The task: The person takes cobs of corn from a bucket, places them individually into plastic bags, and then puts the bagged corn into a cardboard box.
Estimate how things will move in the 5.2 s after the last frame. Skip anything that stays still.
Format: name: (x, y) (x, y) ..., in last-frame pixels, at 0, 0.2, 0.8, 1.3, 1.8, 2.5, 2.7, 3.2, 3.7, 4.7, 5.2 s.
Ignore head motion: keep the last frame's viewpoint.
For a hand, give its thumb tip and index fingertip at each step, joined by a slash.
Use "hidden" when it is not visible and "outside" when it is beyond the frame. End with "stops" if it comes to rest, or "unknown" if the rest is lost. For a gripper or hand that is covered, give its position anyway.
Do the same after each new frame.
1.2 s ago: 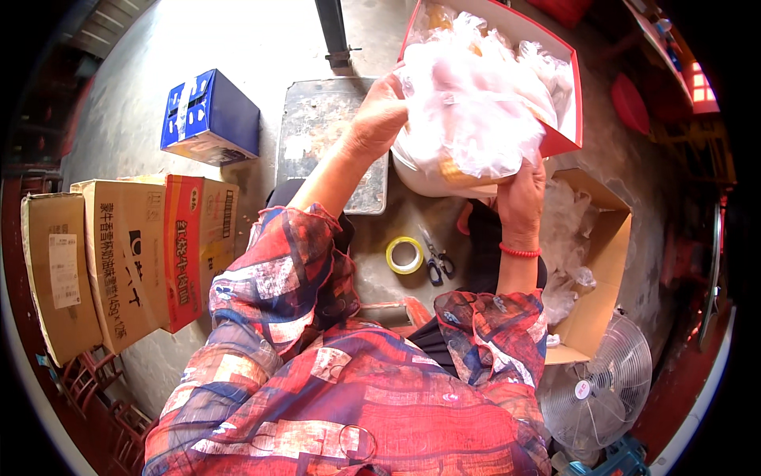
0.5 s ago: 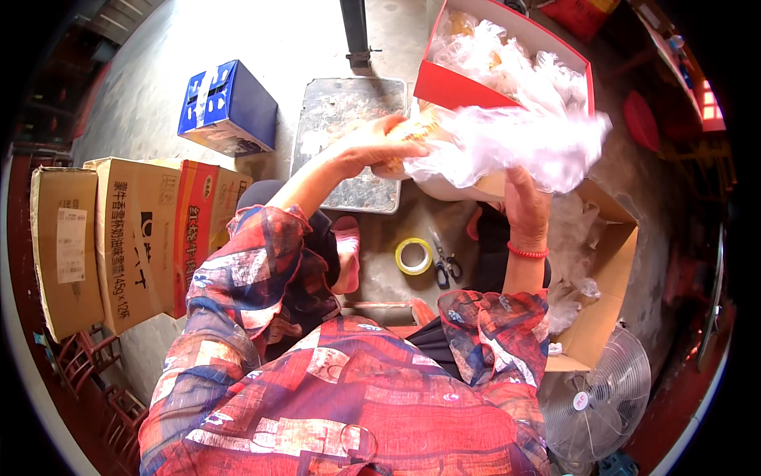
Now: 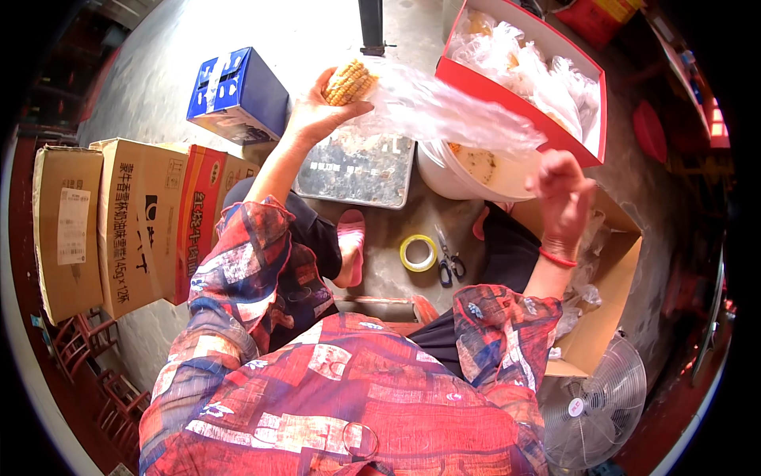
yellow corn cob: (348, 83) (362, 91) (350, 87) (392, 94) (379, 69) (516, 145) (591, 101) (584, 81) (587, 95) (575, 104) (575, 104)
thin clear plastic bag: (440, 109) (427, 111) (404, 133) (399, 143) (421, 109) (521, 132) (593, 100) (588, 81) (588, 91) (579, 106) (579, 106)
left hand: (374, 106)/(351, 72) (384, 117)/(367, 76) (366, 93)/(356, 77) (399, 115)/(405, 89) (390, 80)/(390, 60) (468, 144)/(479, 90) (458, 128)/(468, 91) (457, 135)/(461, 121) (460, 136)/(464, 125) (450, 147)/(455, 139) (439, 153)/(445, 145)
right hand: (582, 185)/(555, 155) (467, 161)/(498, 105) (447, 203)/(435, 181) (394, 191)/(418, 128) (441, 153)/(458, 124) (519, 151)/(515, 124) (587, 104)/(579, 89) (580, 84)/(591, 99) (586, 84)/(594, 79) (606, 255)/(610, 246) (536, 293)/(535, 291)

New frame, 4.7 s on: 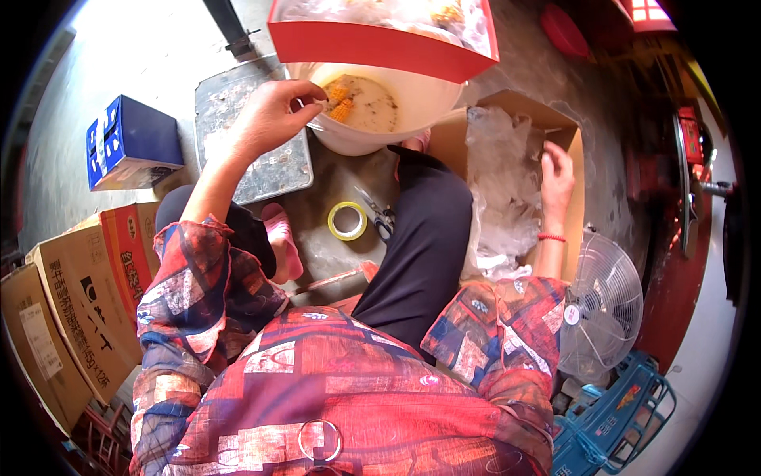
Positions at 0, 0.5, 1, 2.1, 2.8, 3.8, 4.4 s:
thin clear plastic bag: hidden hidden hidden (508, 189) (532, 170) (294, 131) (287, 149)
left hand: (317, 108)/(322, 97) (313, 118)/(319, 107) (309, 115)/(310, 109) (306, 130)/(319, 111) (326, 119)/(331, 111) (218, 87)/(227, 79) (246, 118)/(244, 107)
right hand: (543, 158)/(545, 147) (487, 217)/(485, 216) (502, 198)/(506, 191) (496, 188)/(505, 180) (558, 183)/(567, 163) (364, 174)/(357, 168) (363, 160)/(359, 128)

